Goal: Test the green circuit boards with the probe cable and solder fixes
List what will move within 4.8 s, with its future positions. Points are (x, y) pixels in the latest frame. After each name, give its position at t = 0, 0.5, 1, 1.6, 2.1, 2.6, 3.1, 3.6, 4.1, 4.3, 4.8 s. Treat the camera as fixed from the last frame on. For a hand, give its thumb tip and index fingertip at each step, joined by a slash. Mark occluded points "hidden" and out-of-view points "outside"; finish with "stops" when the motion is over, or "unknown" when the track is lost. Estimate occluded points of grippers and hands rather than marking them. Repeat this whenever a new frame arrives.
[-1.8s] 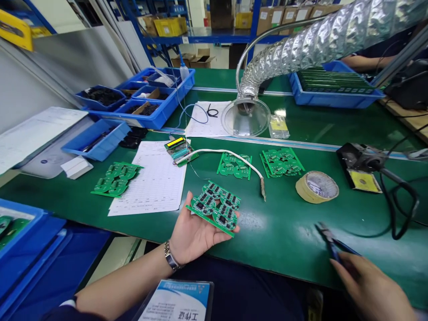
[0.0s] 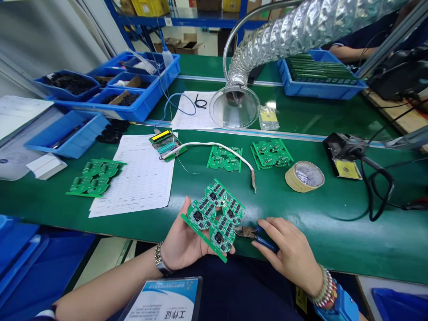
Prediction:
green circuit board panel: (215, 218) (215, 217) (214, 218) (214, 224) (214, 225) (215, 227) (215, 227) (215, 227) (215, 227) (219, 231) (224, 238)
blue-handled cutting pliers: (258, 235) (258, 235) (262, 233) (268, 221) (268, 222) (268, 223) (268, 223) (268, 223) (271, 223) (271, 217) (263, 214)
left hand: (190, 198)/(232, 214) (191, 198)/(232, 212) (188, 197)/(230, 210) (187, 199)/(232, 209) (189, 201)/(234, 210) (189, 204)/(233, 213) (189, 205)/(232, 213) (188, 205)/(231, 212) (189, 204)/(234, 212) (193, 207)/(237, 217) (201, 215)/(242, 226)
right hand: (256, 241)/(258, 223) (255, 241)/(258, 226) (258, 239)/(262, 225) (265, 228)/(269, 213) (266, 229)/(269, 215) (266, 229)/(270, 217) (266, 230)/(269, 217) (266, 230)/(270, 217) (267, 229)/(269, 218) (267, 225)/(271, 210) (263, 219)/(263, 206)

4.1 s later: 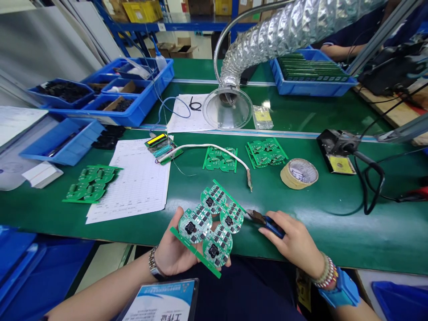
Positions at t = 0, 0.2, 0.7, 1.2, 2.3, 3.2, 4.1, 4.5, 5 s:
green circuit board panel: (209, 226) (213, 230) (218, 237) (220, 236) (199, 204) (203, 203) (217, 213) (215, 211) (213, 205)
blue-handled cutting pliers: (265, 221) (265, 214) (257, 212) (256, 213) (311, 226) (380, 234) stops
left hand: (184, 205)/(228, 211) (187, 208)/(231, 216) (194, 216)/(236, 224) (194, 218)/(235, 230) (174, 212)/(209, 205) (193, 230)/(200, 194) (206, 243)/(207, 199) (204, 235)/(207, 199) (201, 233)/(203, 196)
right hand: (263, 227)/(266, 216) (263, 223)/(266, 208) (259, 217)/(259, 205) (258, 218)/(258, 207) (315, 233)/(313, 214) (221, 258)/(220, 220) (340, 210)/(339, 205) (340, 166)/(344, 165) (244, 181)/(249, 181)

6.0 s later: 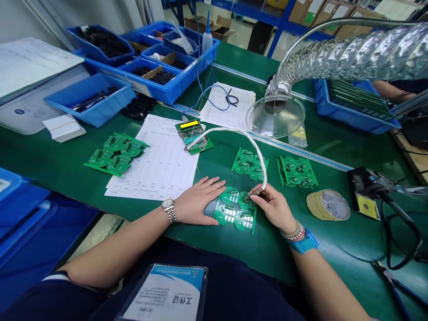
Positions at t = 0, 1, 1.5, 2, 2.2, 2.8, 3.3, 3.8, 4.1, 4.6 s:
white probe cable: (242, 133) (240, 131) (239, 131) (241, 131) (242, 133) (242, 132) (246, 138) (243, 144) stops
right hand: (252, 195)/(253, 195) (248, 196)/(250, 196) (248, 196)/(249, 197) (247, 196)/(249, 196) (247, 196)/(248, 196) (247, 196)/(248, 196) (252, 207)/(251, 205) (248, 217)/(246, 215) stops

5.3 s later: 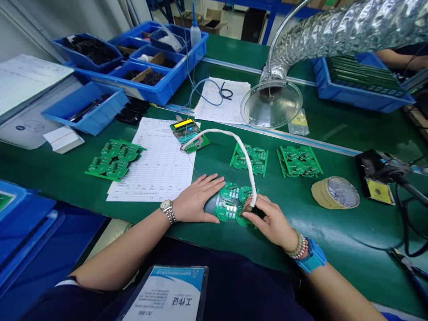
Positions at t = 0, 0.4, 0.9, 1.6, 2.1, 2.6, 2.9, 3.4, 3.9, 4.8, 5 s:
white probe cable: (235, 136) (236, 137) (236, 137) (236, 137) (237, 138) (229, 118) (227, 118) (224, 116) stops
left hand: (221, 225)/(226, 182) (220, 224)/(221, 192) (220, 225)/(221, 193) (221, 225)/(228, 186) (220, 224)/(227, 186) (222, 225)/(227, 181) stops
right hand: (244, 213)/(245, 213) (244, 213)/(244, 213) (245, 213)/(244, 213) (244, 213)/(244, 213) (245, 212)/(246, 213) (231, 185)/(232, 184) (230, 185)/(231, 184) (227, 186)/(229, 185) stops

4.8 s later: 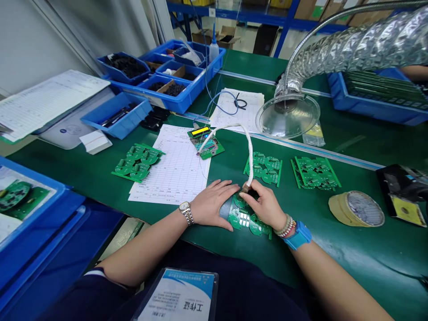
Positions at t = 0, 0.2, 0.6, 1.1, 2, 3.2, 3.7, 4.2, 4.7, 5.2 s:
green circuit board panel: (250, 216) (250, 216) (250, 216) (250, 216) (250, 216) (250, 216) (250, 216) (250, 216) (250, 216) (183, 180)
white probe cable: (241, 127) (241, 126) (241, 127) (245, 138) (244, 138) (243, 137) (244, 137) (244, 137) (250, 140) (261, 147)
right hand: (241, 194)/(244, 194) (241, 194)/(244, 194) (241, 193)/(244, 194) (242, 214)/(242, 213) (241, 214)/(240, 213) (237, 215)/(239, 215) (237, 214)/(240, 216) (237, 214)/(240, 217) (247, 216)/(246, 214) (274, 203)/(273, 198)

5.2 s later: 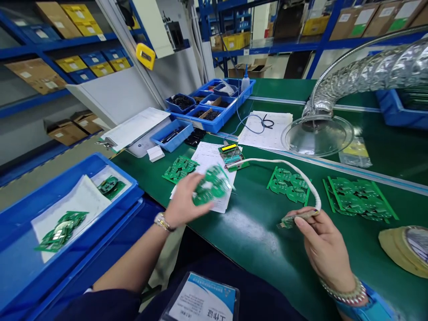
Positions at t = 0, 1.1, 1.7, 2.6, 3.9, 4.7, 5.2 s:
green circuit board panel: (213, 185) (179, 167) stops
white probe cable: (284, 162) (295, 161) (283, 172) (292, 177) (284, 160) (285, 156) (282, 155)
green circuit board panel: (289, 185) (285, 195) (272, 219) stops
thin solder wire: hidden hidden hidden (301, 170) (289, 167) stops
left hand: (212, 203)/(204, 177) (279, 225)/(281, 201) (259, 209)/(260, 184) (301, 164)/(298, 158) (272, 234)/(275, 209) (255, 239)/(263, 199) (254, 237)/(264, 199)
right hand: (296, 219)/(297, 214) (313, 214)/(312, 212) (320, 211)/(319, 213) (309, 221)/(308, 225) (299, 201)/(303, 202) (294, 207)/(296, 206) (292, 209)/(293, 209)

